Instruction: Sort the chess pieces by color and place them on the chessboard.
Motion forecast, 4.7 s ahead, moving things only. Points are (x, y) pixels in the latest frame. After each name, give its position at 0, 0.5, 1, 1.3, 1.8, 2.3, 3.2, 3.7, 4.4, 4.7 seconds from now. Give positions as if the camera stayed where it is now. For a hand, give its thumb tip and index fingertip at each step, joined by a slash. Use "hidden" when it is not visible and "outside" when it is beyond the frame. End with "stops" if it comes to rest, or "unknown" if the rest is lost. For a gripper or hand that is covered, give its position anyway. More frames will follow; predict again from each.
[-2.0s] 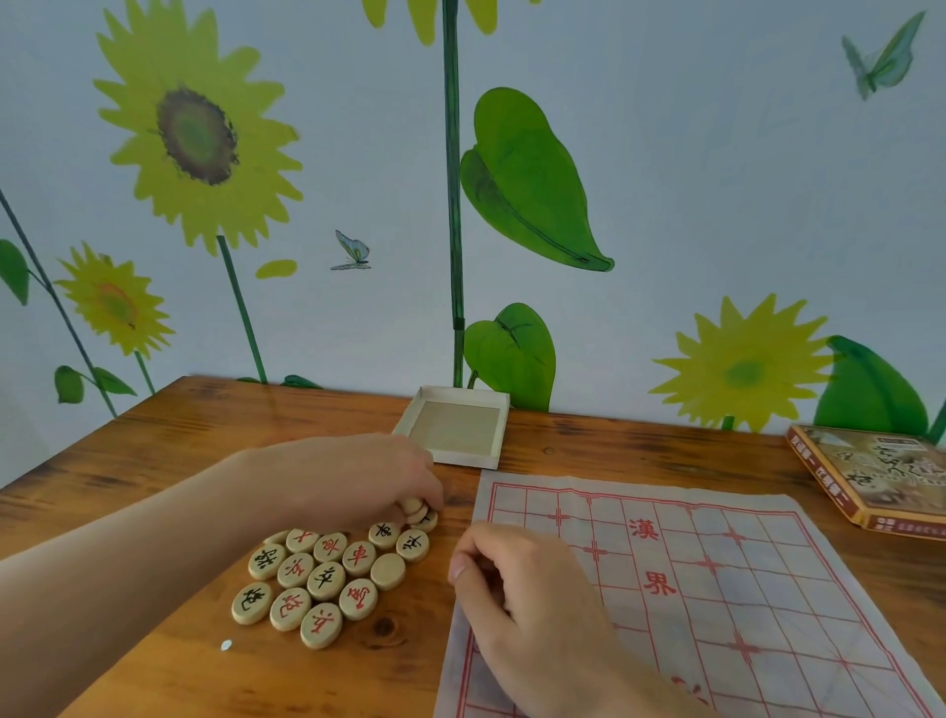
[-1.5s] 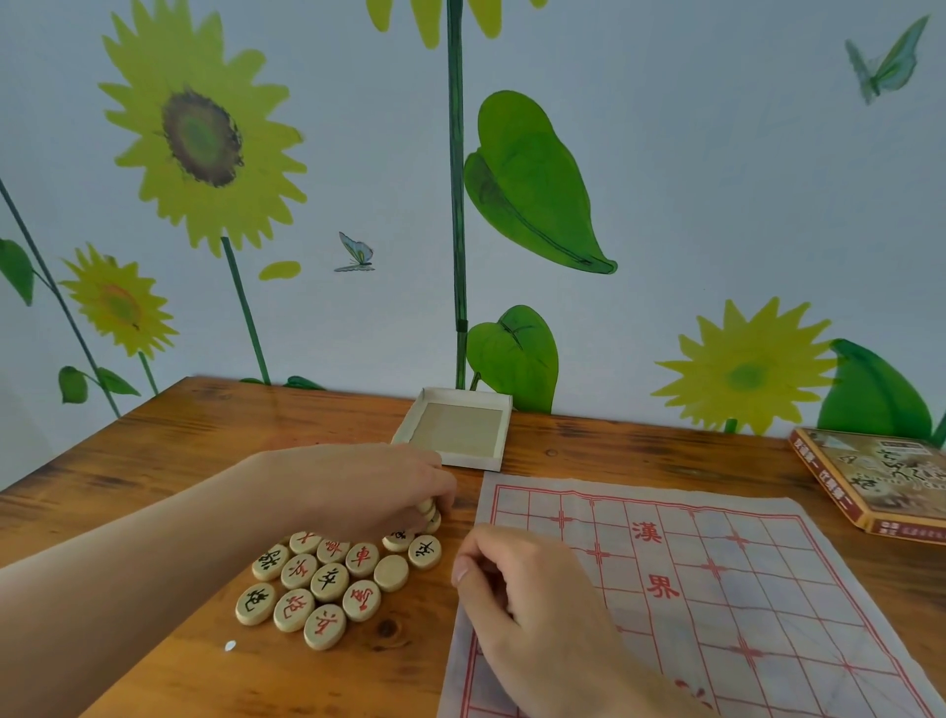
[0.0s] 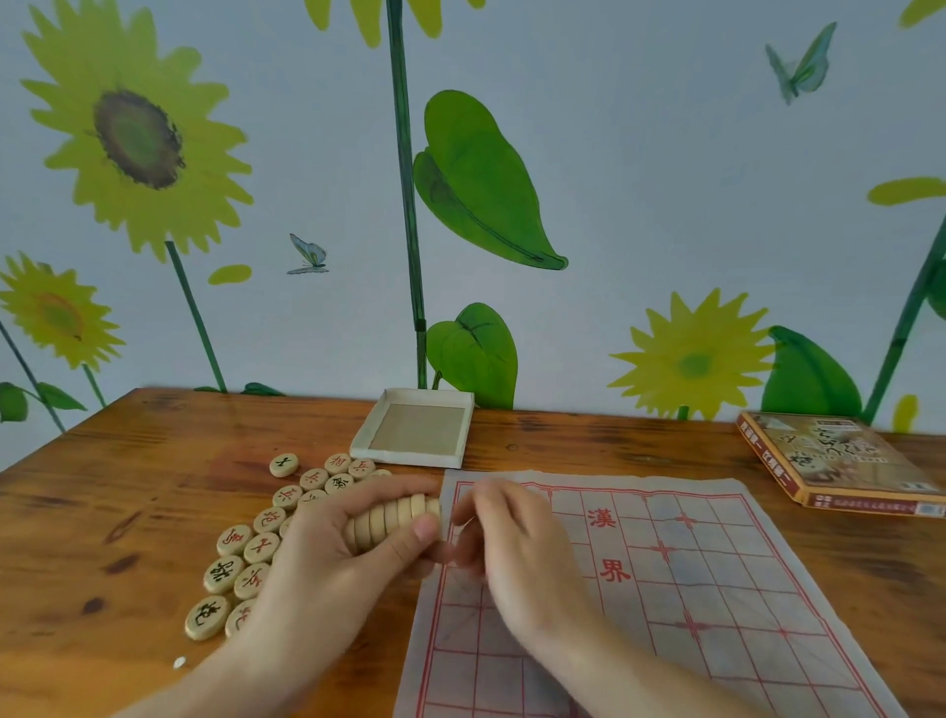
stack of wooden chess pieces: (392, 521) (413, 533) (415, 534) (425, 546) (448, 559) (445, 556) (427, 546) (431, 550) (435, 555) (426, 543)
black soldier chess piece: hidden hidden (480, 500) (491, 476) (559, 494) (552, 488) hidden hidden hidden hidden
black chariot chess piece: hidden hidden hidden hidden hidden hidden (483, 538) (507, 497) (462, 491) (460, 482)
left hand: (435, 531)/(441, 491) (467, 540)/(470, 503) (459, 538)/(463, 500) (473, 548)/(472, 518) (491, 576)/(489, 537) (481, 554)/(486, 536) (463, 548)/(473, 531) (461, 550)/(473, 528) (471, 550)/(478, 529) (465, 531)/(470, 517)
right hand: (477, 483)/(453, 527) (450, 494)/(459, 508) (488, 487)/(475, 487) (499, 479)/(490, 465) (559, 483)/(556, 488) (560, 477)/(544, 471) (482, 559)/(489, 518) (503, 516)/(503, 484) (482, 520)/(456, 475) (486, 518)/(453, 468)

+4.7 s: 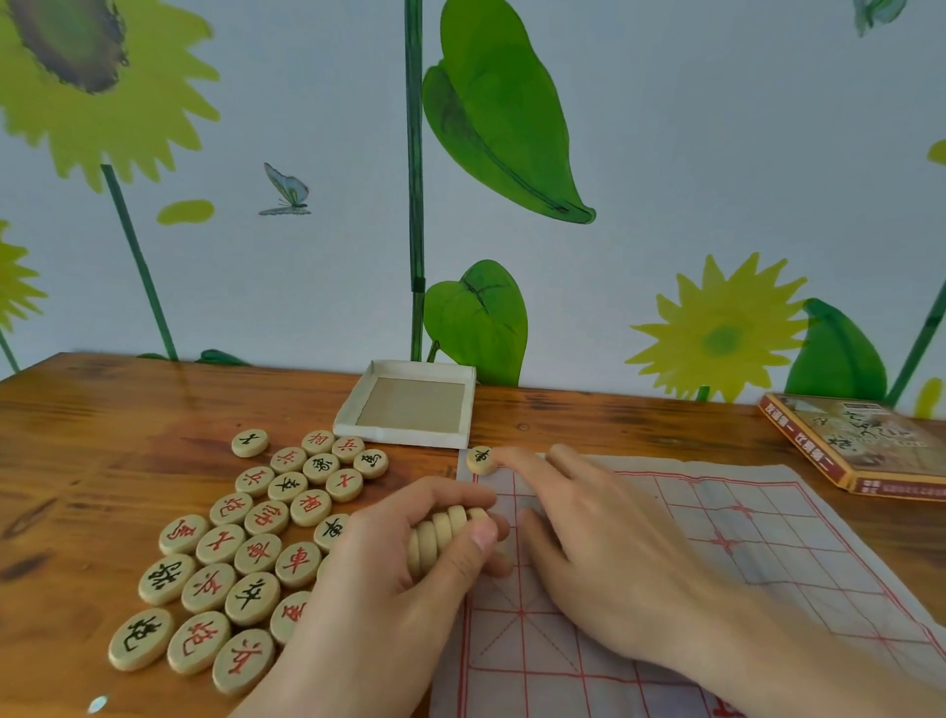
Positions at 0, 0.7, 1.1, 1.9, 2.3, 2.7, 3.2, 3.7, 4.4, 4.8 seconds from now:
stack of wooden chess pieces: (443, 534) (423, 527) (408, 527) (418, 506) (405, 497) (405, 515) (437, 534) (414, 531) (404, 525) (406, 529)
black elephant chess piece: hidden (495, 521) (500, 510) (507, 498) (478, 521) stops
black horse chess piece: hidden hidden hidden hidden hidden (445, 487) (505, 501) (511, 491) (490, 483) (479, 487)
left hand: (494, 518)/(497, 502) (463, 493)/(499, 492) (458, 490)/(487, 482) (413, 461)/(464, 488) (435, 470)/(473, 471) (445, 481)/(469, 500) (460, 486)/(480, 503) (473, 472)/(495, 492) (446, 510)/(490, 493) (449, 496)/(471, 485)
right hand: (510, 504)/(470, 442) (484, 550)/(490, 495) (493, 531)/(496, 484) (497, 517)/(505, 502) (514, 526)/(482, 529) (505, 529)/(488, 477) (501, 518)/(491, 465) (503, 514)/(497, 460) (540, 510)/(478, 470) (547, 514)/(470, 468)

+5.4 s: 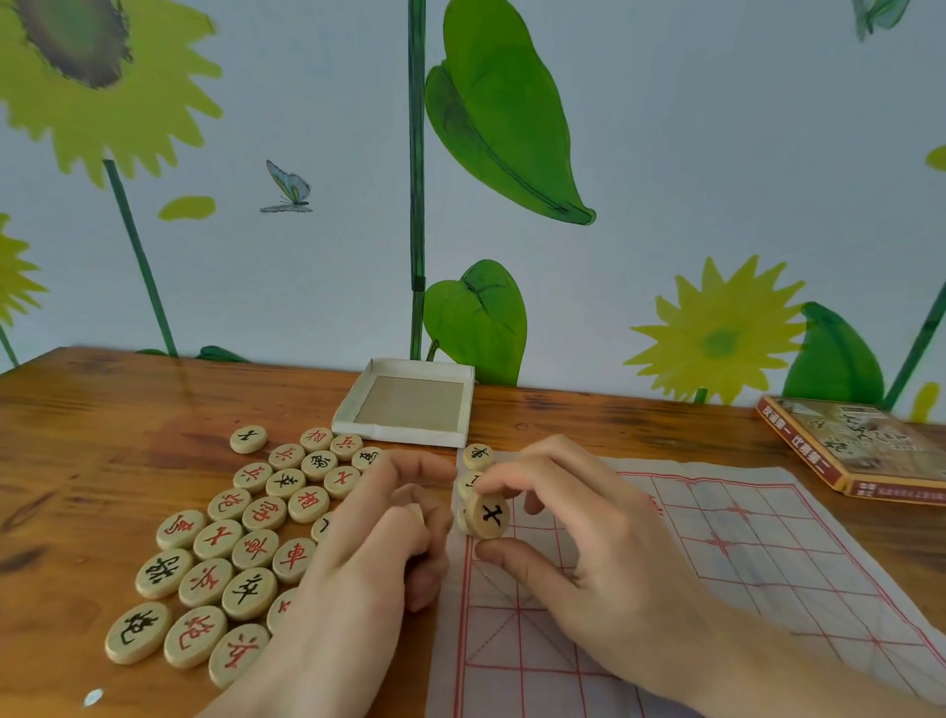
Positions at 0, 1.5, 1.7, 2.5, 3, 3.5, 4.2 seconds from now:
black advisor chess piece: (489, 515) hidden hidden (485, 569) (485, 569) (485, 569) hidden
black soldier chess piece: hidden (472, 513) (474, 531) (614, 478) (598, 533) stops
black soldier chess piece: hidden hidden hidden (440, 515) (514, 532) (523, 570) (643, 549)
left hand: (434, 513)/(446, 499) (428, 480)/(474, 462) (446, 502)/(486, 470) (479, 520)/(486, 508) (516, 544)/(536, 502) (575, 635)/(518, 538) (537, 597)/(545, 537)
right hand: (483, 536)/(477, 483) (486, 531)/(494, 503) (477, 547)/(481, 497) (606, 494)/(619, 483) (600, 536)/(591, 543) (551, 590)/(555, 531) (636, 568)/(635, 530)

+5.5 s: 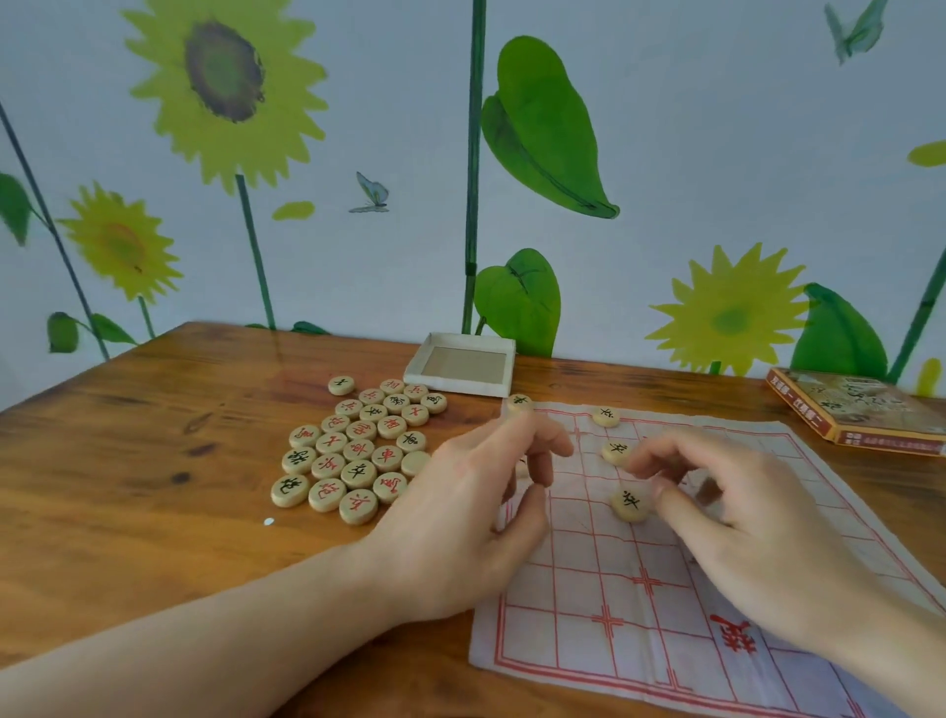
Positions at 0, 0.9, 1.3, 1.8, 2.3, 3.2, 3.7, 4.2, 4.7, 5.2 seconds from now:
handful of wooden chess pieces: hidden hidden hidden hidden (336, 475) (353, 465) (358, 442) (390, 482) (424, 475) (410, 441)
black cannon chess piece: (290, 490) (290, 490) (283, 493) (313, 490) hidden hidden hidden hidden hidden hidden
left hand: (547, 489)/(576, 452) (281, 468)/(290, 461) (307, 494)/(296, 479) (338, 504)/(328, 480) (359, 485)/(343, 470) (366, 485)/(392, 458) (373, 463)/(386, 445) (398, 498)/(396, 481) (421, 461)/(434, 468) (409, 427)/(429, 429)
right hand: (642, 487)/(621, 480) (397, 467)/(388, 457) (401, 448)/(397, 451) (390, 433)/(385, 441) (399, 418)/(392, 427) (397, 424)/(394, 430) (412, 422)/(410, 430) (422, 427)/(419, 432) (497, 398)/(471, 386) (490, 402)/(465, 390)

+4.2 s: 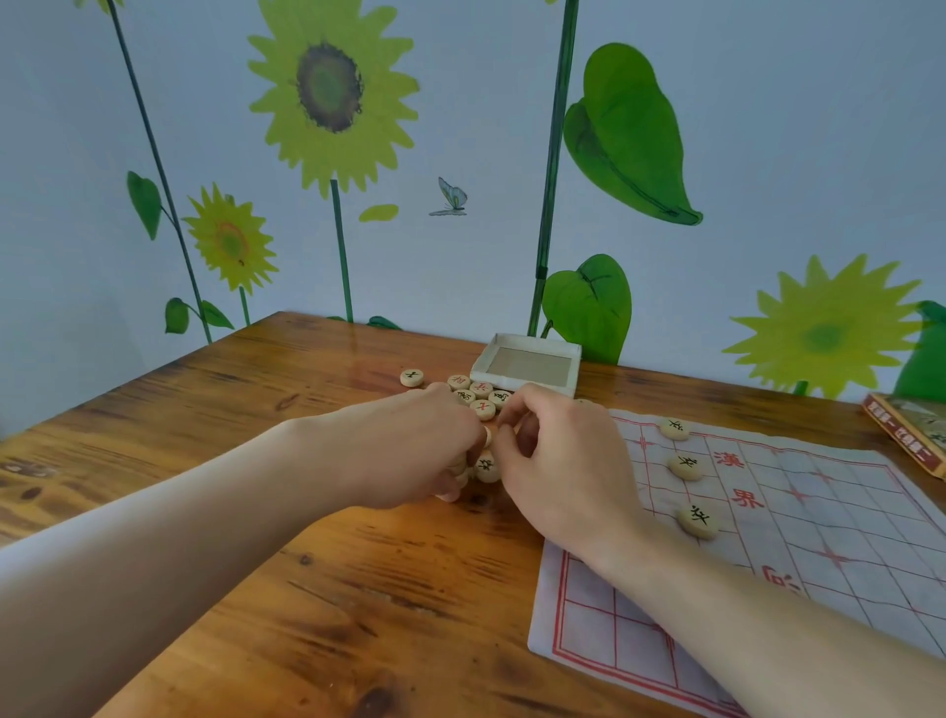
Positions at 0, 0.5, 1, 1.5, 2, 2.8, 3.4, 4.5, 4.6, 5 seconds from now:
handful of wooden chess pieces: (460, 471) (492, 467) (479, 435) (499, 385) (580, 425) (507, 502) (511, 514) (513, 500) (554, 477) (603, 465)
black chariot chess piece: hidden hidden hidden hidden hidden (573, 638) (550, 640) stops
black cannon chess piece: hidden hidden hidden hidden hidden hidden hidden (627, 479) (656, 489) (673, 631)
left hand: (466, 486)/(465, 471) (490, 454)/(501, 462) (480, 421)/(497, 425) (529, 393)/(528, 388) (644, 429)/(636, 454) (545, 464)/(549, 516) (569, 492)/(560, 541) (536, 452)/(570, 494) (573, 430)/(605, 484) (658, 447)/(654, 485)
right hand: (494, 422)/(491, 426) (568, 400)/(543, 386) (560, 403)/(537, 390) (586, 367)/(563, 359) (606, 472)/(619, 431) (576, 659)/(574, 627) (555, 583)/(554, 502) (624, 506)/(626, 471) (653, 517)/(656, 493) (674, 653)/(684, 636)

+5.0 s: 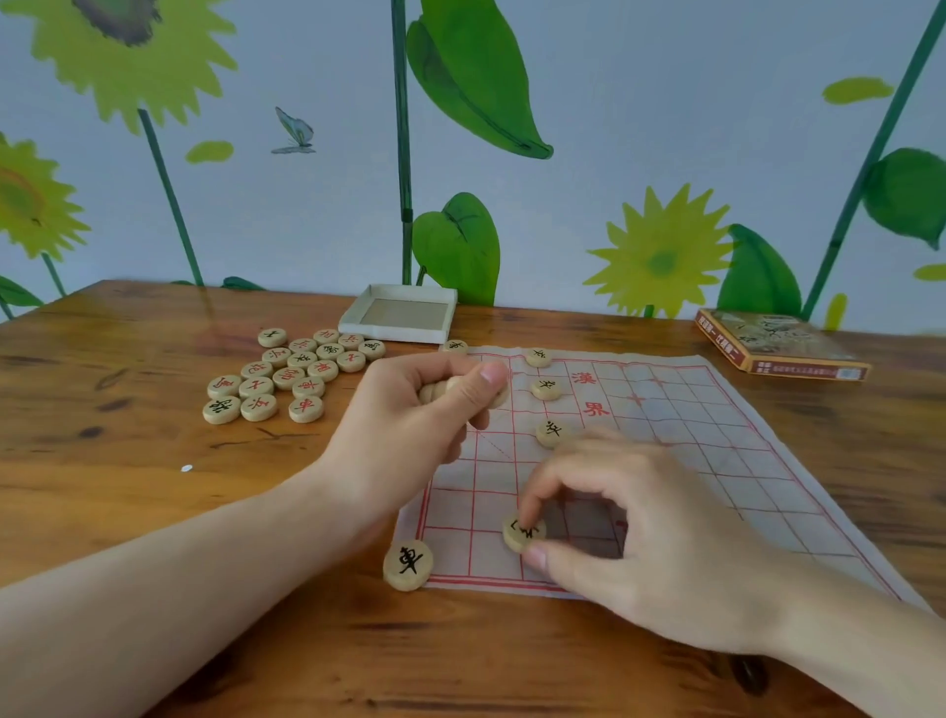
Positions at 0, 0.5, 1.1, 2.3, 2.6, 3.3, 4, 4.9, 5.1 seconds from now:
handful of wooden chess pieces: (451, 391) (441, 396) (348, 418) (701, 405) (758, 408) (714, 409) (748, 448) (708, 383) hidden
red elephant chess piece: hidden (505, 396) (438, 383) (841, 436) (902, 463) (890, 554) (890, 554) (890, 554) hidden
black soldier chess piece: hidden hidden hidden (732, 391) (781, 407) (730, 414) (763, 448) (860, 476) (787, 486)
left hand: (498, 365)/(501, 403) (510, 381)/(507, 412) (367, 379)/(403, 404) (721, 386)/(778, 390) (770, 394)/(839, 407) (733, 416)/(772, 404) (762, 458)/(808, 447) (765, 406)/(783, 399) (721, 376)/(747, 374)
right hand: (518, 549)/(527, 532) (490, 451)/(487, 368) (427, 419)/(436, 366) (812, 466)/(833, 443) (886, 498)/(878, 466) (880, 490)/(854, 476) (866, 517)/(875, 494) (862, 510)/(838, 444) (771, 520)/(768, 461)

